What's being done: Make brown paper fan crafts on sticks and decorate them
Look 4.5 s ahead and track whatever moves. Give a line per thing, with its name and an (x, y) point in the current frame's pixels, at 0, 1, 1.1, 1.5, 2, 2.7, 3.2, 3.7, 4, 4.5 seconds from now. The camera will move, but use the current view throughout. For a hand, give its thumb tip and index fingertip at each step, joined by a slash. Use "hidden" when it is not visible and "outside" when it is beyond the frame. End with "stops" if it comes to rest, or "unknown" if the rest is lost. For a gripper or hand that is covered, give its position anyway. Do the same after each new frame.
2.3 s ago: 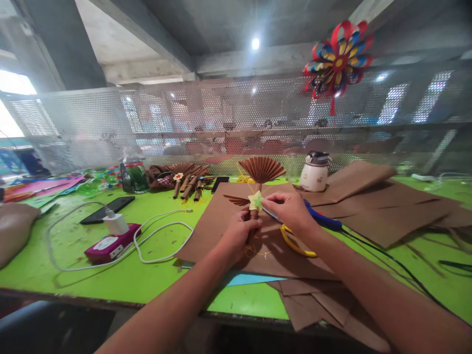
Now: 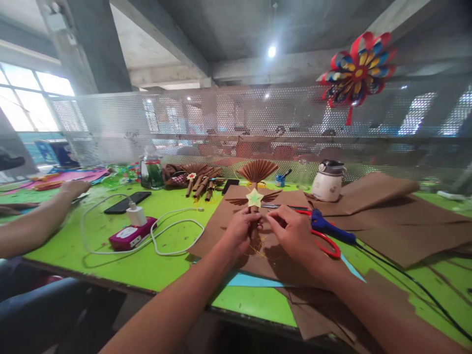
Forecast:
brown paper fan on a stick with yellow star: (255, 192) (235, 181) (245, 182) (273, 187) (275, 188) (241, 182) (228, 182) (196, 167) (183, 160) (197, 170)
small green paper star: (254, 198) (235, 188) (244, 189) (269, 197) (271, 198) (241, 190) (228, 188) (196, 171) (182, 163) (196, 172)
left hand: (264, 217)/(259, 214) (245, 201)/(241, 202) (253, 205)/(249, 205) (273, 216)/(269, 210) (272, 217)/(270, 212) (249, 204)/(245, 203) (236, 199)/(233, 202) unknown
right hand: (270, 217)/(268, 220) (261, 239)/(265, 248) (270, 211)/(271, 221) (269, 200)/(269, 216) (269, 201)/(268, 216) (266, 227)/(266, 238) (264, 235)/(264, 244) (264, 248)/(262, 256) (263, 250)/(264, 259) (261, 255)/(265, 263)

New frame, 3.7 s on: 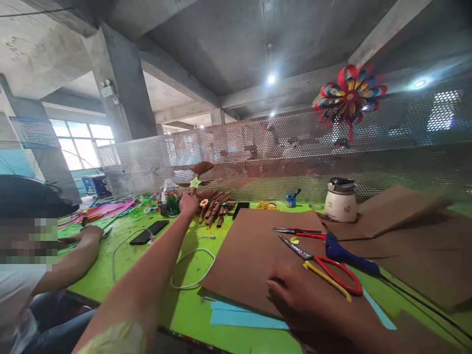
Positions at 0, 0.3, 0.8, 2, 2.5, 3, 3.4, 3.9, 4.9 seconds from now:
brown paper fan on a stick with yellow star: (209, 196) (197, 190) (210, 197) (214, 202) stops
small green paper star: (208, 199) (197, 192) (209, 199) hidden hidden hidden hidden hidden hidden
large brown paper sheet: (265, 256) (265, 256) (265, 256) (265, 256) (265, 256) (265, 256) (265, 256) (265, 256) (285, 261)
right hand: (274, 282)/(273, 290) (274, 283)/(276, 294) (272, 290)/(277, 299) (290, 249)/(290, 257) (301, 225)/(299, 232) (335, 318)/(331, 314) (351, 331)/(341, 322) (360, 330)/(360, 337) (376, 313)/(360, 298)

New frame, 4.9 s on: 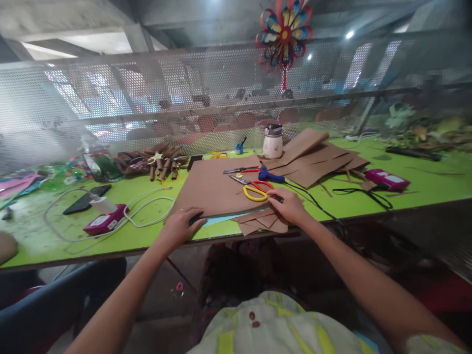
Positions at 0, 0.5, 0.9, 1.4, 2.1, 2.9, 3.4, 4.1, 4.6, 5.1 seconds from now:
large brown paper sheet: (221, 186) (222, 183) (223, 181) (222, 184) (224, 179) (219, 186) (216, 189) (217, 182) (220, 176) (219, 179)
light blue paper sheets: (220, 218) (220, 218) (220, 218) (219, 210) (233, 198) (224, 207) (221, 214) stops
left hand: (206, 220)/(205, 212) (202, 212)/(201, 214) (201, 206)/(196, 212) (214, 213)/(214, 204) (210, 195)/(212, 197) (205, 206)/(210, 206) (207, 225)/(207, 217) (209, 216)/(209, 214) (212, 202)/(214, 207) (214, 193)/(212, 197)
right hand: (272, 200)/(266, 195) (276, 215)/(272, 211) (274, 207)/(273, 211) (273, 199)/(270, 201) (274, 201)/(274, 200) (276, 212)/(274, 212) (273, 209)/(269, 203) (270, 206)/(265, 206) (270, 197)/(264, 198) (273, 197)/(270, 197)

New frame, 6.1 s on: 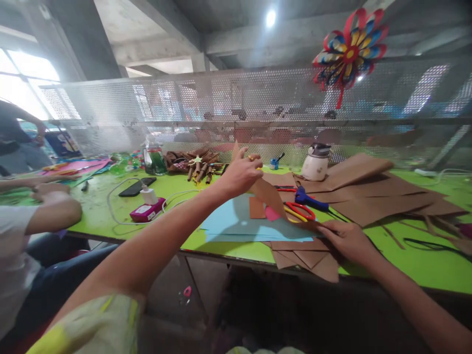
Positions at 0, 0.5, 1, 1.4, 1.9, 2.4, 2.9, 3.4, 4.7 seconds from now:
slim red-handled scissors: (285, 188) (285, 188) (285, 188) (285, 188) (285, 188) (285, 188) (285, 188) (297, 170) (301, 177)
blue hot glue gun: (310, 201) (310, 201) (310, 201) (310, 201) (302, 193) (318, 183) (342, 196) stops
large brown paper sheet: (265, 192) (257, 196) (253, 198) stops
small yellow paper scrap: (272, 191) (272, 191) (272, 191) (272, 191) (272, 191) (272, 191) (272, 191) (272, 191) (313, 206)
left hand: (258, 176)/(258, 178) (229, 213)/(227, 216) (263, 227)/(262, 229) stops
right hand: (320, 228)/(314, 228) (322, 240)/(309, 234) (295, 215)/(299, 214) (295, 213)/(290, 209) (309, 200)/(311, 201) (321, 193)/(323, 191) (301, 187)/(299, 183) (304, 177)/(307, 178) (315, 205)/(323, 217)

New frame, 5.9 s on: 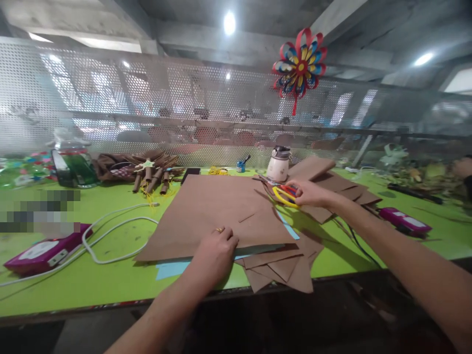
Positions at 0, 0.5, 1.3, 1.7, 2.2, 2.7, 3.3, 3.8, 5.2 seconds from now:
scissors with red and yellow handles: (280, 191) (296, 200) stops
large brown paper sheet: (219, 214) (219, 214) (219, 214) (219, 214) (219, 214) (222, 213) (224, 203) (215, 187) (216, 188)
light blue paper sheets: (173, 268) (173, 268) (173, 268) (173, 268) (173, 268) (262, 249) (254, 218) (236, 199) (245, 196)
stack of brown paper offcuts: (280, 268) (280, 268) (280, 268) (280, 268) (280, 268) (280, 268) (277, 257) (272, 246) (263, 241)
thin brown paper strip: (247, 217) (247, 217) (247, 217) (247, 217) (251, 226) (262, 202) hidden hidden hidden
left hand: (232, 248)/(236, 248) (234, 249)/(237, 249) (235, 250)/(237, 249) (232, 249)/(237, 249) (234, 246)/(235, 248) (241, 247)/(240, 242) (227, 229)/(236, 227) (220, 206)/(225, 200) (219, 207)/(228, 200)
right hand: (294, 204)/(283, 191) (260, 217)/(258, 214) (250, 228)/(251, 230) (286, 246)/(282, 248) (272, 224)/(272, 222) (278, 208)/(272, 210) (321, 287)/(298, 259) (304, 268)/(283, 246) (244, 239)/(224, 228)

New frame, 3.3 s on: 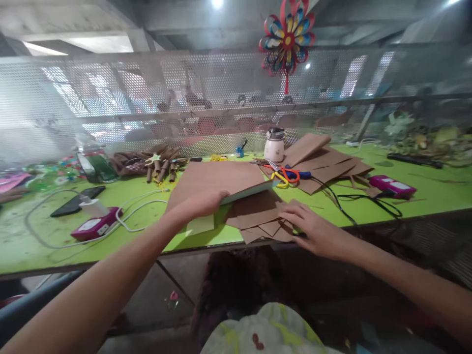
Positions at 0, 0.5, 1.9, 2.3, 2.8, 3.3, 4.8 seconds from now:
large brown paper sheet: (220, 183) (211, 170) (212, 170) (217, 182) (217, 189) (219, 192) (220, 192)
light blue paper sheets: (246, 193) (229, 179) (237, 175) (248, 187) (252, 201) (255, 214) (222, 229)
stack of brown paper offcuts: (262, 218) (259, 212) (250, 208) (256, 205) (261, 216) stops
left hand: (223, 202)/(231, 201) (215, 184)/(221, 180) (214, 185)/(223, 179) (220, 203)/(233, 197) (223, 213)/(234, 208) (228, 219)/(236, 214) (175, 209)/(184, 203)
right hand: (297, 237)/(278, 219) (286, 227)/(269, 212) (239, 210)/(222, 203) (240, 205)/(237, 200) (304, 227)/(295, 210) (307, 202)/(301, 202) (272, 198)/(259, 194)

